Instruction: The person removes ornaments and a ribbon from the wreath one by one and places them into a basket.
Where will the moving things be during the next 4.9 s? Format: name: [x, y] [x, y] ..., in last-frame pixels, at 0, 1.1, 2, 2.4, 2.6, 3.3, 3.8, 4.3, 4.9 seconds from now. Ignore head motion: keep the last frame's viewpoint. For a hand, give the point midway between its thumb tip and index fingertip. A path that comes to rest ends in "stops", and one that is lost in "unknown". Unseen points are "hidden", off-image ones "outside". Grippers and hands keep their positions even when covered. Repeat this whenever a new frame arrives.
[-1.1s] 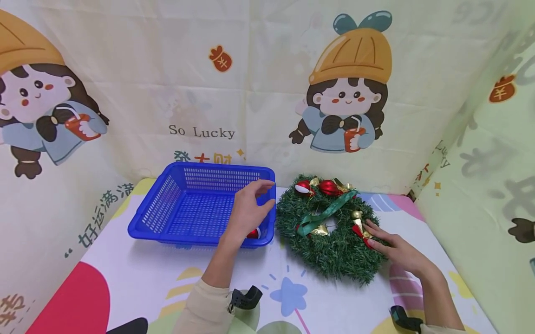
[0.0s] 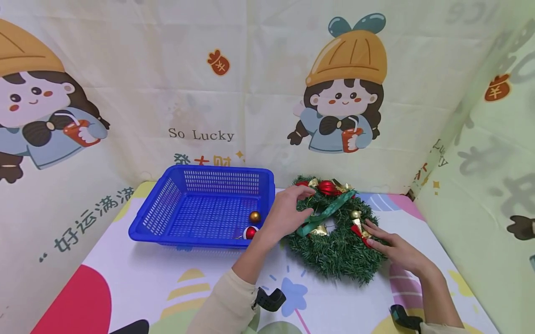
left hand: [316, 202] [351, 212] [361, 216] [359, 217] [360, 218] [360, 221] stops

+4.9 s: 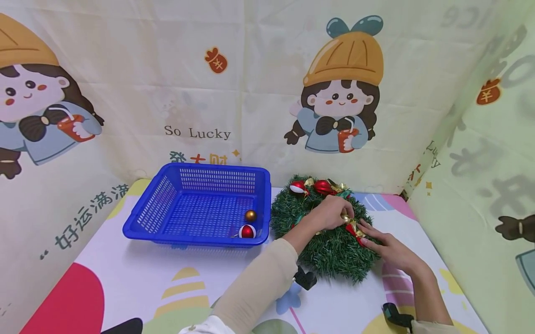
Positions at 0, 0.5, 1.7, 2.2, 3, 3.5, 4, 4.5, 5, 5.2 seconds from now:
small shiny gold ball ornament: [344, 217] [340, 218] [321, 217] [307, 216] [274, 210] [257, 207] [247, 210] [244, 214] [242, 219] [241, 219]
left hand: [351, 221] [346, 222] [326, 221] [312, 220] [277, 214] [259, 211] [249, 214] [244, 217] [243, 220] [243, 221]

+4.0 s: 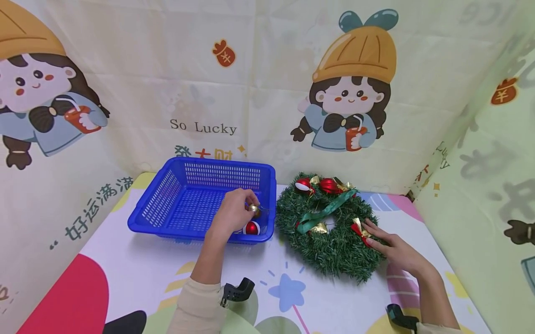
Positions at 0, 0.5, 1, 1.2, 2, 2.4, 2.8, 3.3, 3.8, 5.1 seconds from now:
left hand: [254, 211] [249, 214] [248, 217] [247, 218] [248, 217] [247, 216] [247, 214] [252, 208] [257, 200] [300, 183]

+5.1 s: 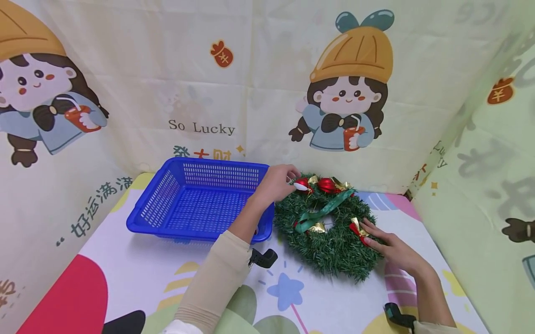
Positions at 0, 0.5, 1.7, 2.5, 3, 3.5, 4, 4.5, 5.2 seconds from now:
red and white ball ornament: [301, 185] [302, 184] [303, 184] [301, 184] [303, 185] [302, 187] [296, 191] [286, 193] [264, 196]
left hand: [298, 183] [306, 181] [306, 186] [305, 186] [309, 187] [309, 188] [301, 193] [290, 195] [268, 197]

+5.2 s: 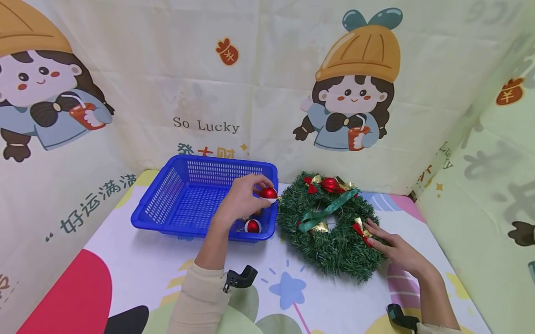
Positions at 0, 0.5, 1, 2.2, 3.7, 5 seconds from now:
red and white ball ornament: [268, 195] [254, 200] [242, 207] [236, 218] stops
left hand: [272, 197] [256, 202] [244, 210] [236, 221] [237, 219] [235, 209]

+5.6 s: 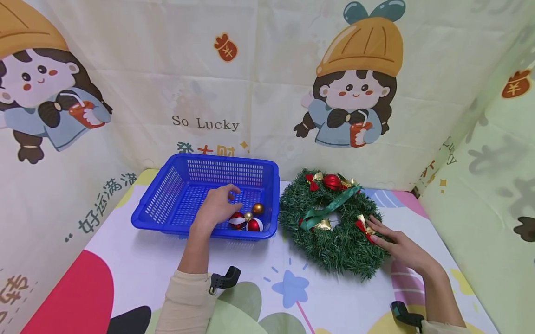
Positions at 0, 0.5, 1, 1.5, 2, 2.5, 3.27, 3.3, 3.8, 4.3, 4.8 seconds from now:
left hand: [239, 199] [249, 194] [265, 187] [283, 178] [305, 175] [315, 172] [329, 176] [329, 176] [333, 179] [337, 181] [338, 184]

